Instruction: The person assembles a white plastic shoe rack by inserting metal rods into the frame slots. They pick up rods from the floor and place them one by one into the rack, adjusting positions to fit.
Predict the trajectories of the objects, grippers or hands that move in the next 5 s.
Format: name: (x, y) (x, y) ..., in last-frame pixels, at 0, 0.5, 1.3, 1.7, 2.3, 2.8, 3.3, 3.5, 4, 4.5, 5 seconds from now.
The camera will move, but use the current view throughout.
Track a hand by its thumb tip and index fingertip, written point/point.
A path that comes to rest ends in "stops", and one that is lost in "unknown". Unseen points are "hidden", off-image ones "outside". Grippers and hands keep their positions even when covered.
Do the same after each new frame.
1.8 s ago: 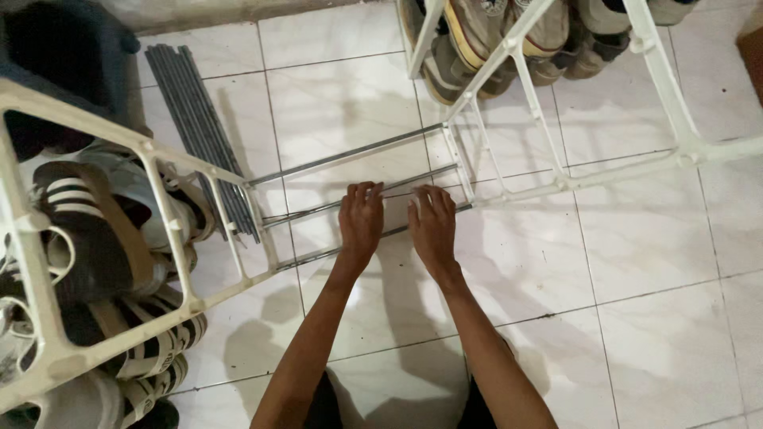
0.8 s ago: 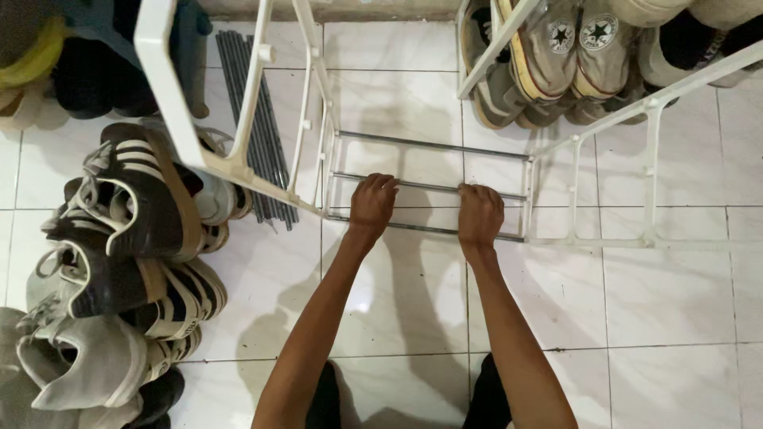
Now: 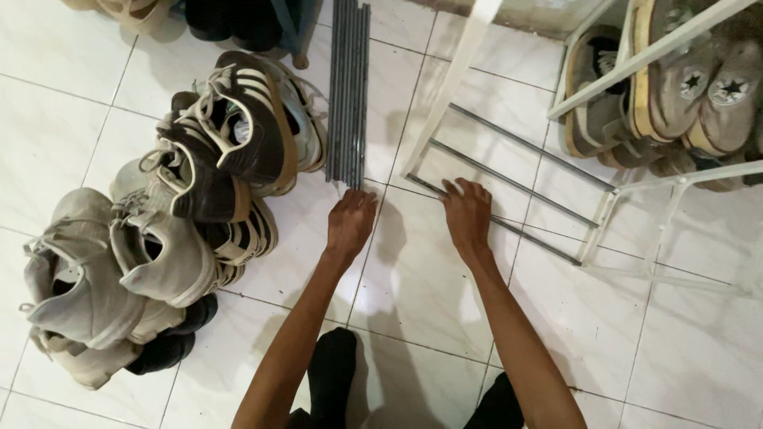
gray metal rod: hidden hidden (363, 93) (391, 138) (415, 180) (429, 202) (480, 234) (486, 234) (499, 242) (502, 244) (522, 227)
gray metal rod: hidden hidden (359, 92) (388, 139) (414, 182) (429, 205) (483, 239) (490, 240) (502, 247) (505, 247) (510, 252)
gray metal rod: hidden hidden (355, 92) (384, 140) (411, 185) (428, 208) (484, 244) (492, 244) (504, 251) stops
left hand: (373, 203)/(373, 197) (348, 194)/(350, 191) (345, 189)/(346, 178) (382, 199)/(393, 184) (409, 219)/(432, 206) (445, 234)/(457, 225) (472, 243)/(479, 232) (474, 239)/(478, 229) (467, 235)/(471, 229) (467, 233)/(470, 230) (470, 200)/(480, 193)
right hand: (440, 198)/(441, 184) (357, 195)/(356, 177) (365, 201)/(366, 189) (407, 237)/(406, 227) (465, 277)/(457, 265) (486, 271)/(491, 256) (538, 268)/(536, 253) (533, 263)/(534, 249) (514, 256)/(514, 245) (511, 253)/(514, 240) (512, 231)/(516, 225)

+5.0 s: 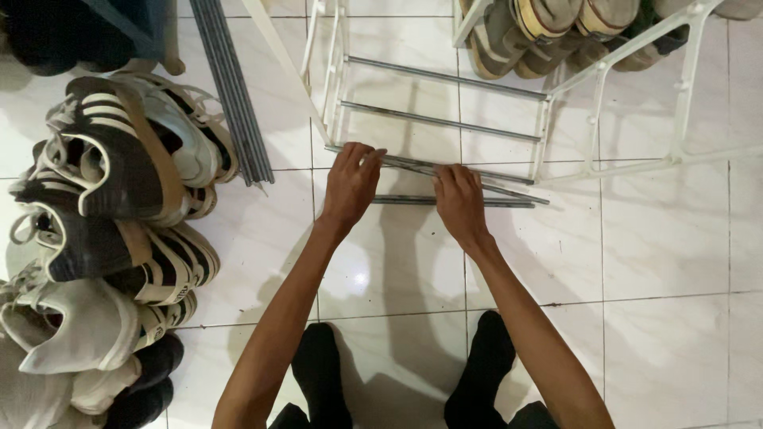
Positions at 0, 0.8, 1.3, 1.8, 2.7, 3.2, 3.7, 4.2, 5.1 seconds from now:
white plastic shoe rack: (440, 122) (444, 131) (422, 141) (414, 166) (418, 170) (421, 171) (421, 166) (417, 158) (417, 153)
gray metal rod: (438, 174) (443, 138) (418, 113) (444, 127) (452, 119) (453, 106) (455, 87) (451, 87) (441, 95)
left hand: (377, 163)/(383, 152) (339, 99)/(335, 55) (314, 149)/(308, 91) (315, 156)/(302, 105) (317, 117)/(298, 79) (318, 118)/(296, 76) (328, 117)/(293, 74) (332, 116)/(290, 66) (329, 105)/(289, 63)
right hand: (433, 180)/(436, 173) (440, 143)/(454, 157) (393, 112)/(415, 119) (417, 123)/(438, 127) (421, 113)/(438, 117) (413, 105)/(428, 103) (346, 82)/(346, 74) (342, 75)/(346, 78) (332, 72)/(336, 72)

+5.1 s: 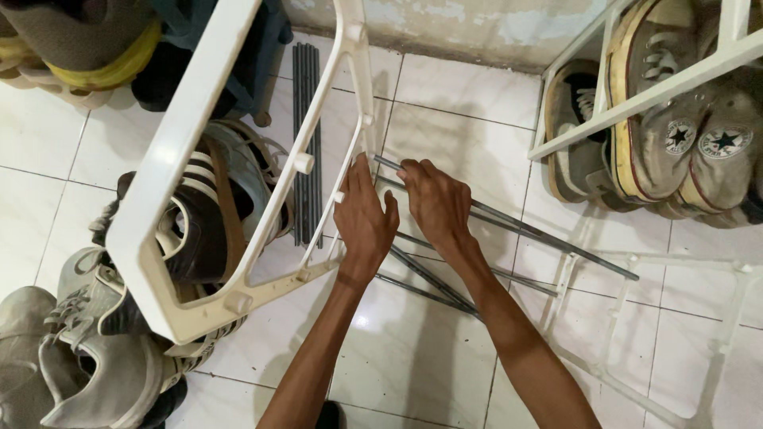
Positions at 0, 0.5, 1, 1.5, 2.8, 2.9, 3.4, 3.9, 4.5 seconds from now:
white plastic shoe rack: (465, 257) (469, 260) (465, 260) (467, 261) (476, 270) (476, 270) (477, 262) (471, 262) (465, 255)
gray metal rod: (505, 217) (507, 216) (502, 209) (506, 209) (482, 209) (484, 206) (473, 200) (474, 200) (468, 195)
left hand: (389, 196)/(361, 154) (391, 204)/(364, 155) (389, 204)/(362, 157) (377, 213)/(355, 163) (531, 237)/(549, 211) (556, 242)/(578, 221) (573, 243)/(618, 236) (582, 237)/(617, 232) (580, 233)/(579, 228)
right hand: (401, 171)/(405, 169) (401, 168)/(406, 180) (394, 172)/(398, 164) (387, 173)/(394, 173) (577, 239)/(583, 247) (592, 247)/(612, 253) (608, 277)/(632, 250) (610, 278)/(639, 252) (600, 274)/(628, 244)

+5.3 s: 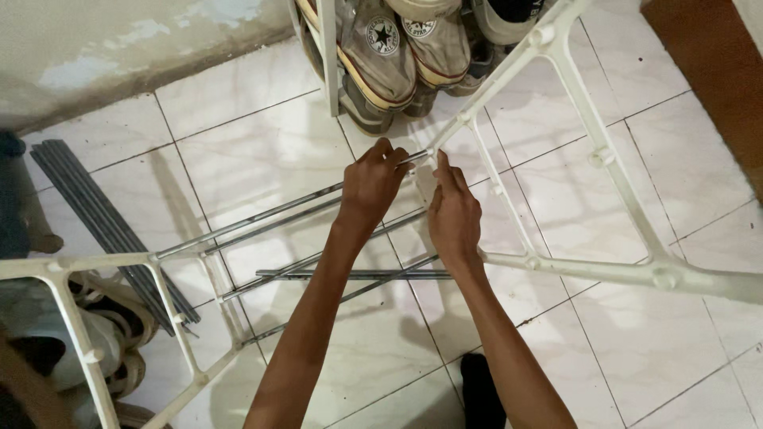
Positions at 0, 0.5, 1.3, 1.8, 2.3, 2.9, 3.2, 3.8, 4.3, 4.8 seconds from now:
white plastic shoe rack: (334, 250) (339, 249) (342, 259) (344, 259) (346, 261) (339, 278) stops
gray metal rod: (293, 203) (299, 202) (297, 215) (300, 214) (300, 217) (299, 219) (300, 221) (301, 226) (303, 228) (304, 218)
left hand: (412, 165)/(402, 159) (400, 165)/(395, 165) (392, 168)/(391, 187) (393, 177)/(380, 179) (393, 176)/(381, 177) (328, 205)/(333, 205) (328, 209)/(332, 206) (334, 213)/(331, 208) (329, 220)/(327, 220) (327, 215)/(327, 210)
right hand: (441, 186)/(442, 149) (444, 186)/(445, 150) (441, 189)/(442, 155) (441, 190)/(445, 154) (437, 184)/(445, 158) (356, 204)/(343, 195) (347, 205)/(345, 199) (348, 211)/(347, 203) (348, 211)/(359, 211) (350, 204)/(356, 201)

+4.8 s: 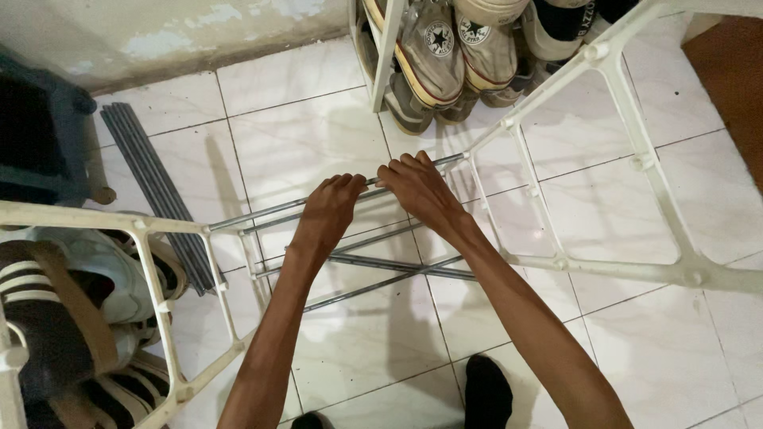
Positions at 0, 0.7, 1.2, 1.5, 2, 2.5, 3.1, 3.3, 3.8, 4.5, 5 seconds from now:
white plastic shoe rack: (370, 240) (370, 240) (366, 227) (367, 231) (372, 235) (354, 234) (346, 226) (345, 227) (341, 206) (317, 275) (317, 275)
gray metal rod: (337, 192) (340, 180) (338, 175) (340, 181) (344, 183) (328, 175) stops
left hand: (358, 192)/(359, 188) (380, 185)/(375, 164) (426, 164)/(422, 159) (426, 162)/(422, 162) (430, 164)/(427, 165) (406, 164)/(410, 151) (365, 281)/(346, 234) (358, 274)/(345, 232) (327, 244)/(324, 224) (312, 248)/(319, 230) (285, 227)/(302, 235)
right hand: (381, 185)/(387, 184) (425, 173)/(434, 164) (452, 170)/(475, 150) (450, 169)/(471, 145) (450, 175)/(476, 150) (456, 176)/(468, 135) (372, 275)/(368, 234) (376, 270)/(369, 236) (376, 243)/(375, 217) (365, 271)/(370, 263) (363, 264)/(368, 259)

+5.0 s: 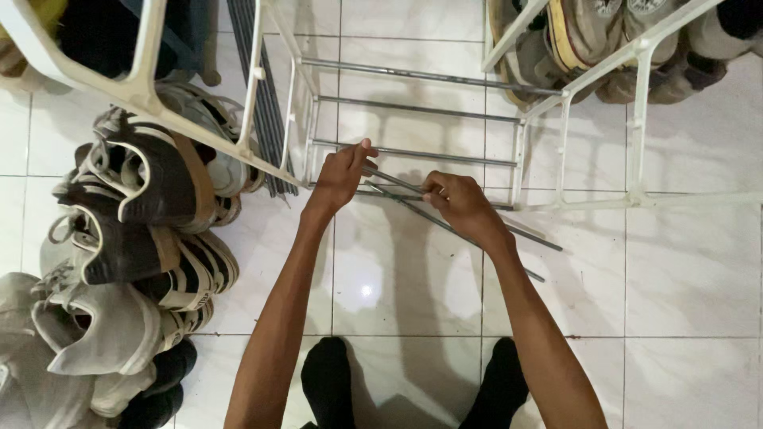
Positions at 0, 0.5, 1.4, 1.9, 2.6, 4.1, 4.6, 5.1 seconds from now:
gray metal rod: (453, 200) (423, 171) (439, 151) (439, 156) (442, 159) (435, 143) (427, 149) (428, 150)
left hand: (367, 138)/(375, 157) (313, 102)/(315, 91) (306, 157)/(285, 117) (311, 167)/(285, 128) (310, 157)/(291, 122) (309, 170)/(283, 130) (319, 170)/(287, 129) (371, 166)/(359, 123)
right hand: (425, 197)/(430, 194) (385, 162)/(386, 153) (385, 148)/(387, 141) (380, 151)/(382, 146) (382, 152)/(386, 150) (365, 142)/(376, 148) (362, 141)/(382, 163) (411, 136)/(419, 140)

